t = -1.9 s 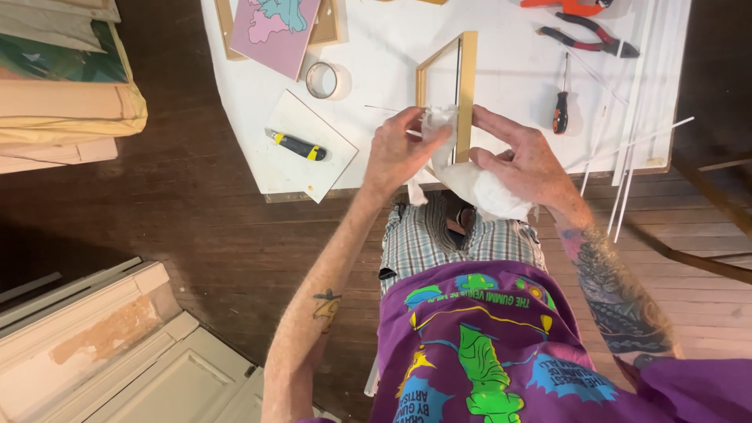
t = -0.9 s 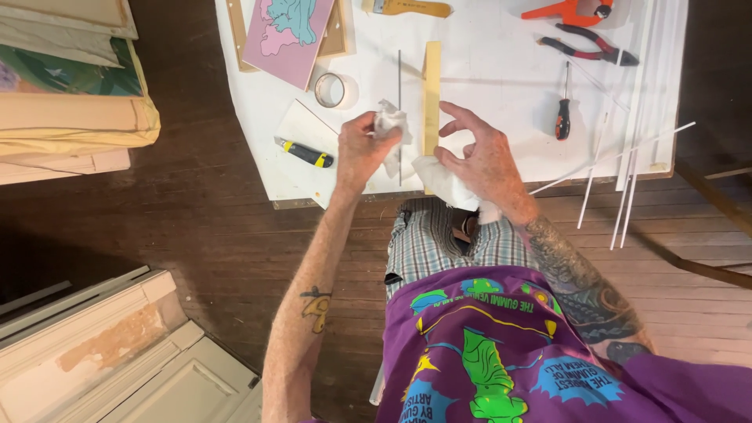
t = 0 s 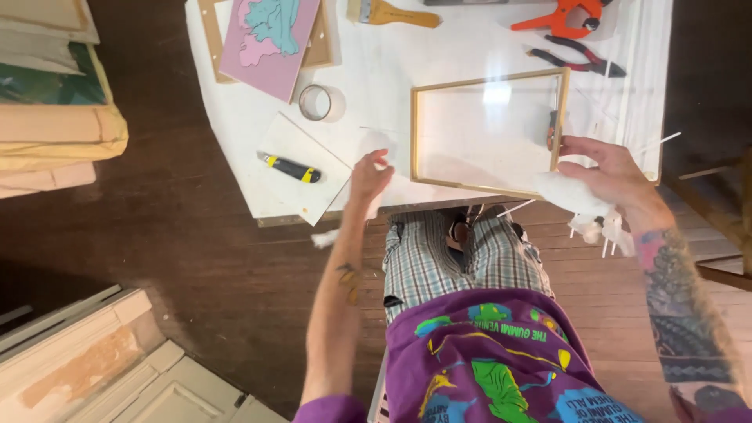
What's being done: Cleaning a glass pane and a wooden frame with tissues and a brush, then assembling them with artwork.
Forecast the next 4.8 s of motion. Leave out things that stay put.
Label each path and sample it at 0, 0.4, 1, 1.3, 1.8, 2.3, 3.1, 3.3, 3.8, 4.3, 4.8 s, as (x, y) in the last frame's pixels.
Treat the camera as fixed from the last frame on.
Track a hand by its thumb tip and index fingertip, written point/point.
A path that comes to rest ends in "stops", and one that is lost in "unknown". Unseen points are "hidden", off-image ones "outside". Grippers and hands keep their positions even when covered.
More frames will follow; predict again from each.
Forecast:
wooden picture frame: (486, 133) (468, 136) (442, 133) (440, 130) (440, 130) (440, 130) (427, 129) (427, 131) (417, 134) stops
clear glass pane: (486, 133) (469, 136) (442, 134) (436, 130) stops
white tissue: (367, 207) (390, 208) (383, 190) (441, 108) hidden hidden hidden hidden hidden hidden hidden
white tissue: (576, 200) (547, 192) (505, 165) (460, 123) outside hidden hidden hidden hidden hidden hidden
flat wooden-handled brush: (394, 13) (394, 13) (394, 13) (394, 13) (394, 13) (395, 18) (415, 120) (395, 121) (390, 179) (413, 134) (437, 85)
left hand: (388, 169)/(386, 155) (406, 160)/(398, 149) (392, 145)/(382, 143) (429, 81)/(452, 73) (420, 14)/outside (396, 23)/(404, 8) (385, 182)/(369, 171) (378, 185)/(363, 174) (367, 193)/(349, 172) (374, 191)/(358, 173) (383, 188)/(369, 170)
right hand: (559, 170)/(556, 145) (528, 162)/(529, 147) (497, 135)/(506, 135) (477, 103)/(464, 108) outside unknown

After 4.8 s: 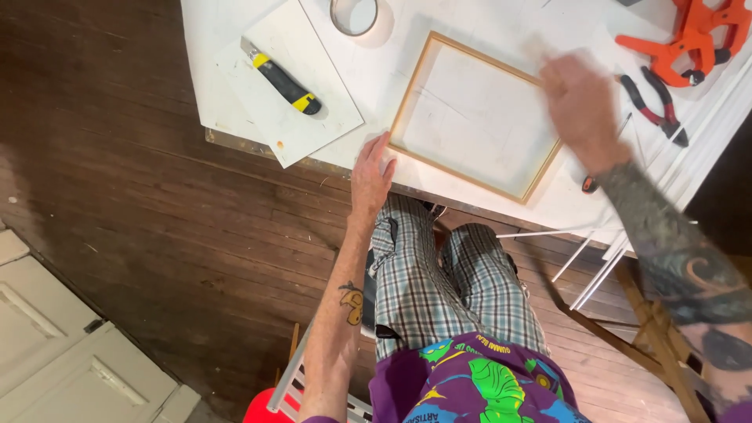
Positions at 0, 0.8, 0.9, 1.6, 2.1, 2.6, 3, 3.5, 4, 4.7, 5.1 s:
wooden picture frame: (483, 116) (483, 116) (483, 116) (483, 116) (483, 116) (483, 116) (491, 115) (463, 88) (468, 74) (460, 79) (453, 90)
clear glass pane: (483, 116) (483, 116) (483, 116) (483, 116) (483, 116) (483, 116) (490, 117) (457, 92) (460, 79) (456, 83) (450, 93)
flat wooden-handled brush: (548, 65) (491, 78) (488, 78) (471, 80) (444, 120) (439, 170) (549, 180) (510, 183) (478, 111) (540, 126) (513, 164)
left hand: (393, 160)/(388, 131) (366, 162)/(355, 125) (360, 163)/(345, 127) (340, 186)/(325, 158) (359, 186)/(351, 166) (367, 164)/(365, 149) (395, 113)/(394, 100) (372, 89)/(374, 69) (375, 82)/(374, 64) (370, 89)/(368, 68) (357, 97)/(360, 74)
right hand: (533, 103)/(519, 86) (471, 115)/(444, 105) (442, 137)/(421, 134) (444, 114)/(442, 96) (437, 134)/(430, 125) (445, 160)/(438, 165) (560, 155)/(544, 177) (527, 149)/(509, 151) (471, 127)/(464, 110) (527, 122)/(515, 135) (524, 134)/(509, 147)

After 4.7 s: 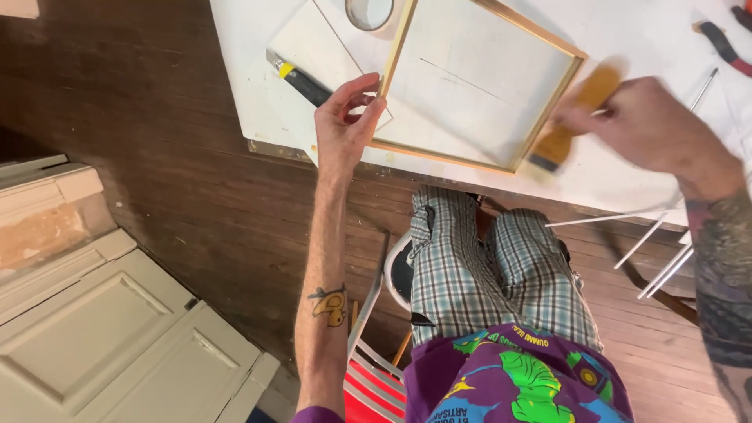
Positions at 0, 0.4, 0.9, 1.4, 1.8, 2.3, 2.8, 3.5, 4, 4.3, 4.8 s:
wooden picture frame: (476, 78) (477, 81) (498, 121) (524, 83) (510, 70) (508, 74) (508, 98) (509, 93) (503, 97) (503, 97) (508, 103)
clear glass pane: (476, 78) (477, 81) (498, 121) (524, 83) (510, 70) (508, 74) (508, 98) stops
flat wooden-handled brush: (576, 118) (553, 154) (618, 187) (650, 145) (636, 128) (637, 132) (606, 166) (655, 116) (595, 75) (559, 50) (566, 149)
left hand: (382, 100)/(378, 78) (375, 102)/(377, 78) (396, 124)/(400, 110) (414, 125)/(412, 108) (401, 120)/(395, 99) (400, 119)/(393, 99) (402, 114)/(406, 92) (402, 143)/(395, 120) (403, 151)/(404, 128) stops
right hand: (559, 115)/(548, 128) (566, 117)/(549, 133) (630, 139)/(601, 156) (661, 97)/(629, 122) (644, 84)/(626, 61) (644, 91)/(612, 110) (604, 124)/(582, 124) (671, 98)/(636, 101) unknown

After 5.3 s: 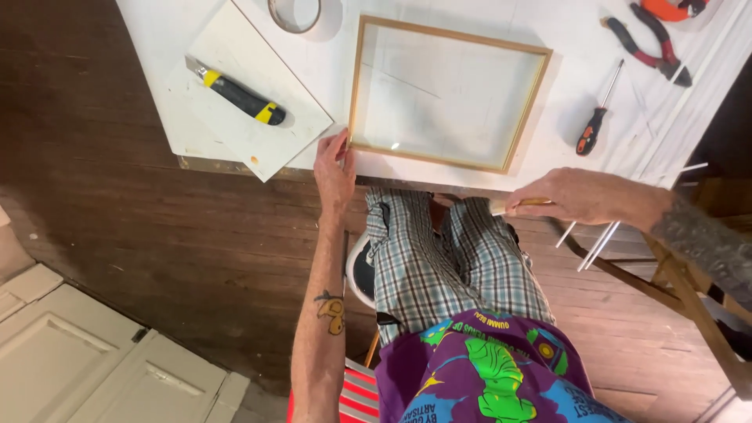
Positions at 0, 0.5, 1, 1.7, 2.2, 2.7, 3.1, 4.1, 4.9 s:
wooden picture frame: (447, 95) (451, 89) (451, 87) (411, 83) (433, 50) (500, 45) (531, 40) (514, 18) (515, 20)
clear glass pane: (447, 95) (447, 95) (451, 87) (408, 86) (420, 62) (496, 55) (518, 51) (573, 42) (550, 43)
flat wooden-handled brush: (521, 204) (523, 146) (526, 75) (512, 148) (547, 65) (565, 60) (602, 66) (607, 63) (600, 57)
left hand: (350, 147)/(349, 128) (356, 147)/(350, 134) (445, 158)/(426, 152) (367, 138)/(349, 126) (389, 101)/(367, 78) (485, 93)/(465, 56) (523, 86)/(507, 52) (475, 78)/(463, 41) (539, 104)/(490, 44)
right hand: (563, 176)/(523, 170) (495, 110)/(481, 111) (497, 36)/(507, 68) (485, 101)/(475, 132) (577, 53)/(538, 55) (589, 55)/(562, 42) (630, 59)/(593, 47) (632, 53)/(594, 51) (622, 48)/(587, 44)

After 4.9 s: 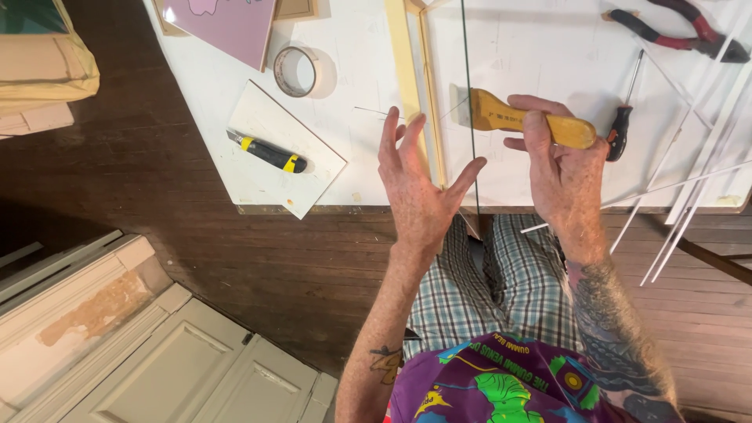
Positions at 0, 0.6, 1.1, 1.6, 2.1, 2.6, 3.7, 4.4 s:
wooden picture frame: (417, 112) (412, 116) (413, 121) (407, 120) (385, 120) (379, 122) (437, 158) (438, 132)
clear glass pane: (471, 112) (452, 115) (452, 116) (433, 113) (386, 120) (381, 120) (437, 158) (438, 132)
flat wooden-handled brush: (521, 119) (491, 23) (494, 54) (612, 64) (474, 150) (460, 150) (481, 141) (466, 101)
left hand: (483, 161)/(421, 118) (465, 167)/(400, 125) (466, 170)/(399, 126) (447, 170)/(391, 128) (402, 175)/(348, 129) (365, 172)/(334, 137) (423, 223)/(409, 215) (449, 198)/(425, 194)
right hand: (533, 112)/(511, 105) (509, 12)/(491, 15) (495, 15)/(487, 30) (712, 25)/(653, 42) (477, 105)/(456, 133) (460, 103)/(448, 139) (454, 106)/(474, 142) (443, 63)/(455, 94)

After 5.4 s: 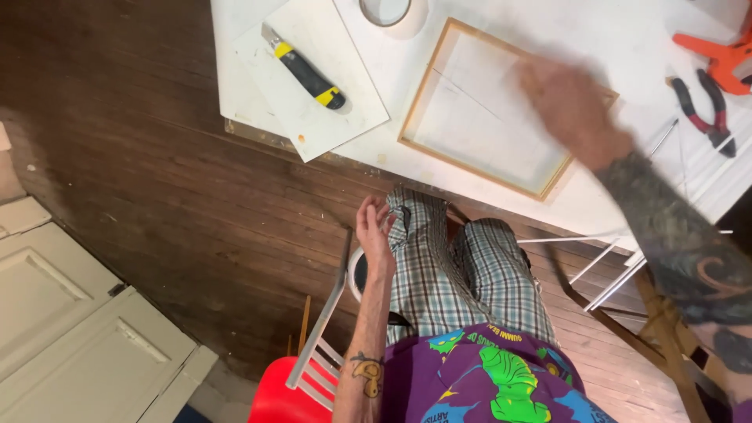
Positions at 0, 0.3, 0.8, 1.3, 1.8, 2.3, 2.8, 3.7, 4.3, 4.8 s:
flat wooden-handled brush: hidden hidden (494, 213) (547, 148) (606, 76) (556, 51) (500, 23) (505, 144) (532, 53) outside
left hand: (370, 209)/(369, 200) (372, 209)/(374, 198) (384, 199)/(381, 187) (390, 207)/(387, 195) (385, 210)/(382, 199) (378, 218)/(378, 208) (380, 218)/(383, 209) (379, 214)/(384, 203) (391, 212)/(388, 201) (399, 181)/(389, 165)
right hand: (516, 106)/(504, 103) (519, 106)/(511, 107) (514, 185)/(507, 187) (605, 162)/(594, 169) (579, 137)/(568, 122) (471, 168)/(462, 162) (490, 54)/(483, 33) (521, 160)/(511, 149) (549, 50)/(535, 41) (633, 18)/(629, 6)

